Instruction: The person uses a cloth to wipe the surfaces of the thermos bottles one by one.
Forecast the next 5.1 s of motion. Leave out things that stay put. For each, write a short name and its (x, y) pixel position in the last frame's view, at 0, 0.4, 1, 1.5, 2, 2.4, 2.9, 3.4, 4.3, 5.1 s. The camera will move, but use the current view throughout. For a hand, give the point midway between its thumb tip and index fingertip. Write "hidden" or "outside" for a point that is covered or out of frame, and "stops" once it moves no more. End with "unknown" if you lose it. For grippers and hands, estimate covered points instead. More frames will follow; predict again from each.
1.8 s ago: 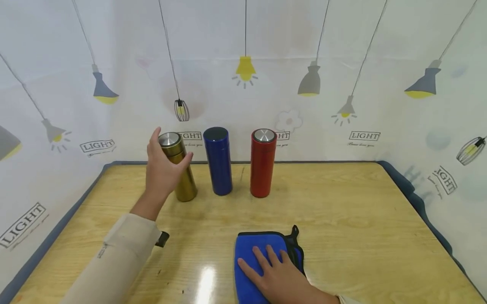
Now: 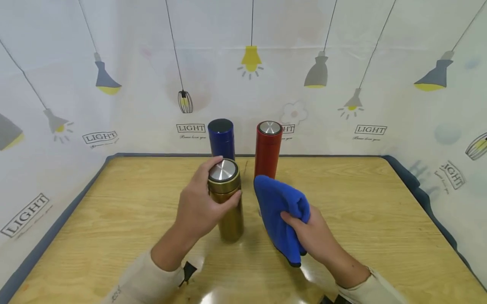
gold thermos bottle: (228, 201) (244, 204) (247, 207) stops
left hand: (232, 174) (250, 181) (253, 184) stops
right hand: (278, 202) (276, 198) (278, 205) (272, 211) (272, 206) (276, 201) (274, 202) (267, 210) (272, 202) (270, 199)

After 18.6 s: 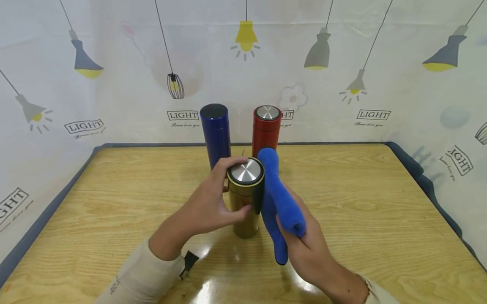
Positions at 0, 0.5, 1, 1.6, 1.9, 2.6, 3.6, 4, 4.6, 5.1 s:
gold thermos bottle: (246, 198) (245, 198) (247, 198) (247, 199) (246, 199) (246, 220) (246, 226) (244, 202) (239, 190) (235, 179)
blue cloth with black trim: (279, 203) (275, 205) (280, 203) (281, 191) (273, 171) (254, 173) (250, 177) (255, 179) (284, 199) (276, 211)
left hand: (248, 183) (248, 182) (252, 181) (254, 182) (256, 184) (255, 187) (251, 188) (254, 182) (249, 172) (242, 164)
right hand: (277, 194) (270, 193) (275, 192) (275, 187) (266, 166) (241, 183) (242, 188) (258, 177) (290, 177) (281, 185)

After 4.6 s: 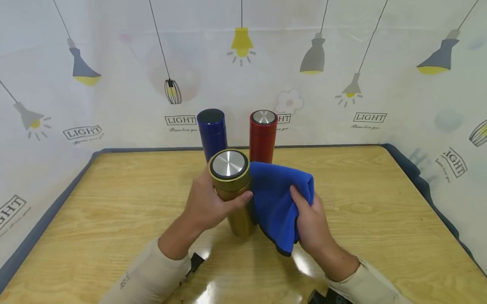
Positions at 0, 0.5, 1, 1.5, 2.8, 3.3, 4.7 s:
gold thermos bottle: (235, 194) (230, 184) (225, 181) (223, 181) (215, 186) (179, 166) (170, 155)
blue cloth with black trim: (280, 203) (272, 214) (265, 222) (264, 223) (257, 232) (259, 229) (281, 212)
left hand: (245, 176) (237, 169) (232, 168) (228, 168) (217, 175) (185, 154) (171, 134)
right hand: (286, 181) (277, 188) (272, 194) (271, 195) (264, 202) (265, 200) (289, 185)

